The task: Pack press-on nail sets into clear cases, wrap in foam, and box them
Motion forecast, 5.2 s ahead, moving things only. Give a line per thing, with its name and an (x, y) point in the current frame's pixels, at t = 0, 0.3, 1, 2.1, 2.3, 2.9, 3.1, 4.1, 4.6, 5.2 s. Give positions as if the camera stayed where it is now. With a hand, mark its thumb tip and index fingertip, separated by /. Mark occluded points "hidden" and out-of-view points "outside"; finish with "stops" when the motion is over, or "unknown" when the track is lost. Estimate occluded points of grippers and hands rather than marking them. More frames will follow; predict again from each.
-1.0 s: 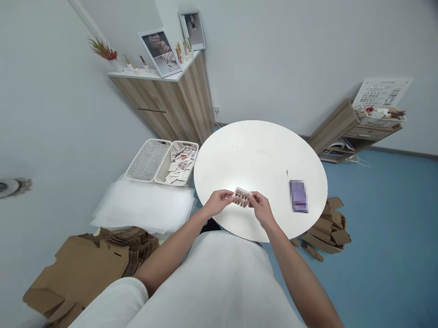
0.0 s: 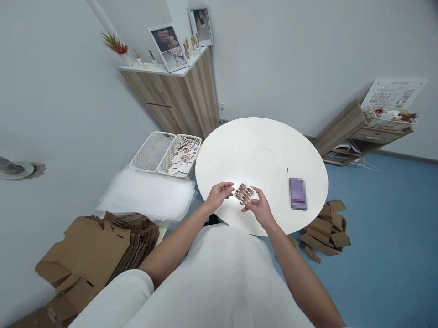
card of brown press-on nails: (244, 194) (240, 194) (231, 199) (205, 174) (204, 174) (204, 169) stops
left hand: (233, 188)/(234, 185) (234, 193)/(234, 193) (225, 197)/(224, 197) (203, 177)/(202, 172) (202, 178)/(201, 172) (201, 177)/(200, 170) (201, 176)/(200, 168) (203, 176)/(204, 168) (200, 181)/(200, 175) (188, 210)/(189, 204)
right hand: (246, 202)/(250, 189) (240, 204)/(245, 195) (236, 196)/(236, 191) (204, 179)/(211, 171) (203, 179)/(211, 171) (202, 177)/(209, 170) (201, 175)/(208, 169) (203, 175)/(211, 168) (205, 180)/(212, 172) (219, 202)/(219, 196)

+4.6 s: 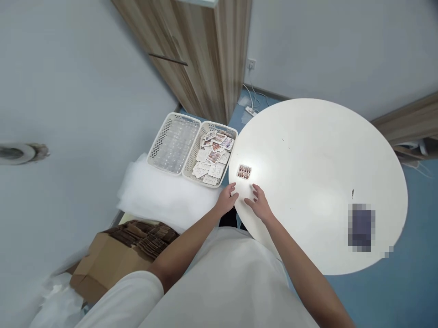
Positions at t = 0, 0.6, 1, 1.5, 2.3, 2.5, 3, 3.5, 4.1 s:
clear hinged plastic case: hidden hidden hidden hidden hidden hidden (190, 127) (175, 129) (180, 216)
left hand: (237, 194)/(236, 183) (229, 243)/(227, 229) (211, 269)/(210, 249) (175, 270)/(178, 246) (176, 150)/(175, 142) (179, 139)/(177, 128) (189, 132)/(186, 120) (176, 134)/(167, 122) (168, 224)/(171, 207)
right hand: (247, 199)/(253, 184) (271, 241)/(266, 226) (248, 256)/(243, 237) (206, 261)/(205, 239) (195, 143)/(195, 136) (194, 132)/(193, 125) (194, 129)/(194, 126) (183, 126)/(181, 121) (192, 220)/(197, 207)

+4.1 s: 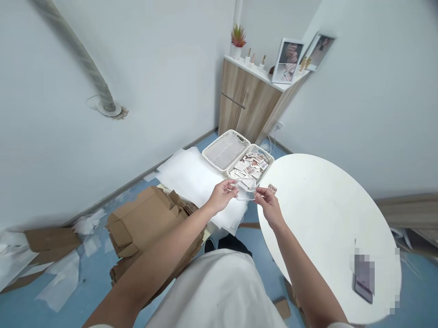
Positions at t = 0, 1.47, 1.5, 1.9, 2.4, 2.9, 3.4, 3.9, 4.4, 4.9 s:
clear hinged plastic case: (245, 190) (348, 265) (348, 266) (350, 266) (361, 272) (364, 277) (347, 273) (340, 270) (332, 266) (321, 259)
left hand: (240, 190)/(238, 183) (347, 262)/(336, 254) (346, 262)/(336, 254) (349, 265)/(336, 249) (350, 282)/(355, 256) (354, 287)/(353, 259) (343, 285)/(338, 257) (334, 283)/(332, 254) (323, 264)/(319, 254) (316, 263)/(310, 252)
right hand: (257, 194)/(255, 189) (354, 285)/(354, 272) (356, 285)/(356, 272) (363, 282)/(357, 275) (374, 288)/(366, 280) (375, 299)/(370, 280) (350, 290)/(352, 276) (350, 283)/(350, 273) (361, 272)/(343, 262) (335, 281)/(330, 270)

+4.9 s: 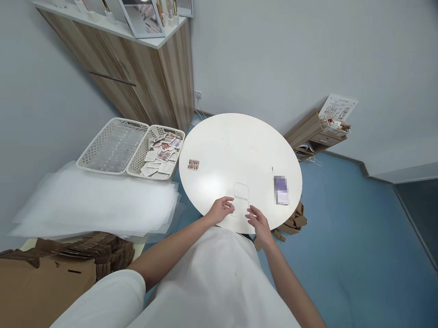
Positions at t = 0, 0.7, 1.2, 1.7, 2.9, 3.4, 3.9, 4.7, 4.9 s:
card of brown press-on nails: (193, 164) (193, 164) (193, 164) (193, 164) (194, 166) (208, 181) (239, 198) (240, 194) (240, 194)
clear hinged plastic case: (241, 200) (241, 192) (242, 188) stops
left hand: (236, 207)/(234, 200) (236, 198)/(234, 193) (237, 198)/(234, 191) (211, 198)/(212, 195) (190, 172)/(191, 160) (203, 188)/(205, 174) (233, 206)/(236, 193) (234, 200)/(238, 188) (234, 200)/(238, 188)
right hand: (251, 212)/(250, 204) (244, 206)/(246, 199) (245, 202)/(246, 194) (247, 194)/(253, 189) (197, 173)/(201, 162) (214, 189)/(215, 175) (243, 208)/(244, 194) (244, 202)/(244, 190) (244, 202)/(245, 191)

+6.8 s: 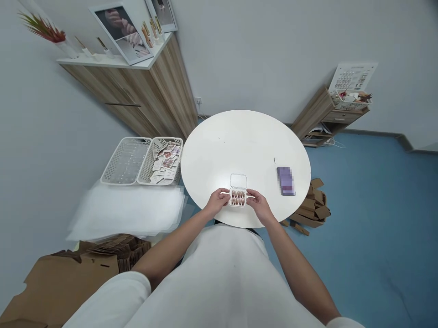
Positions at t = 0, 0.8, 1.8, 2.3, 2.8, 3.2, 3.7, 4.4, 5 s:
card of brown press-on nails: (237, 198) (231, 209) (236, 211) (247, 204) (252, 201) (241, 200) (219, 190) (192, 168) (191, 167)
clear hinged plastic case: (238, 190) (233, 201) (236, 210) (247, 204) (252, 201) (241, 200) (219, 190) (192, 168) (191, 166)
left hand: (231, 196)/(230, 193) (223, 206)/(226, 201) (230, 214)/(231, 212) (240, 211)/(239, 204) (244, 206)/(243, 202) (236, 209)/(234, 202) (216, 198)/(212, 190) (191, 175)/(186, 169) (191, 176)/(185, 169)
right hand: (248, 201)/(246, 191) (242, 200)/(243, 194) (245, 209)/(248, 200) (253, 211)/(256, 205) (259, 206)/(260, 201) (248, 203)/(249, 199) (225, 195)/(227, 189) (195, 173)/(199, 168) (194, 173)/(199, 167)

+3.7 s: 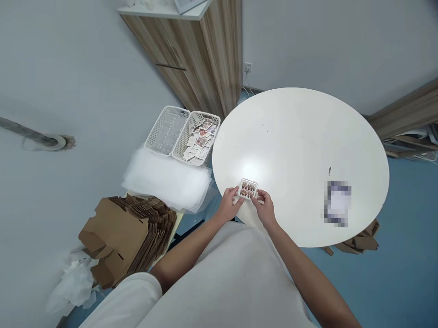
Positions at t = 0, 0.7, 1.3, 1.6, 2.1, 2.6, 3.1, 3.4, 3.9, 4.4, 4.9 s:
card of brown press-on nails: (248, 190) (224, 154) stops
clear hinged plastic case: (248, 190) (224, 154) stops
left hand: (242, 198)/(240, 186) (221, 162)/(218, 154) (221, 163)/(217, 153) (220, 162)/(216, 153) (220, 165)/(216, 154) (217, 174)/(215, 165) (212, 210)/(214, 203) (194, 214)/(196, 205) (169, 202)/(170, 195) (168, 178)/(168, 178) (171, 174)/(175, 177)
right hand: (253, 198)/(257, 191) (225, 161)/(231, 156) (225, 160)/(231, 154) (225, 160)/(232, 154) (224, 166)/(235, 159) (230, 178)/(236, 171) (229, 203)/(230, 195) (210, 205)/(211, 197) (181, 206)/(183, 199) (174, 185)/(177, 176) (178, 186)/(173, 177)

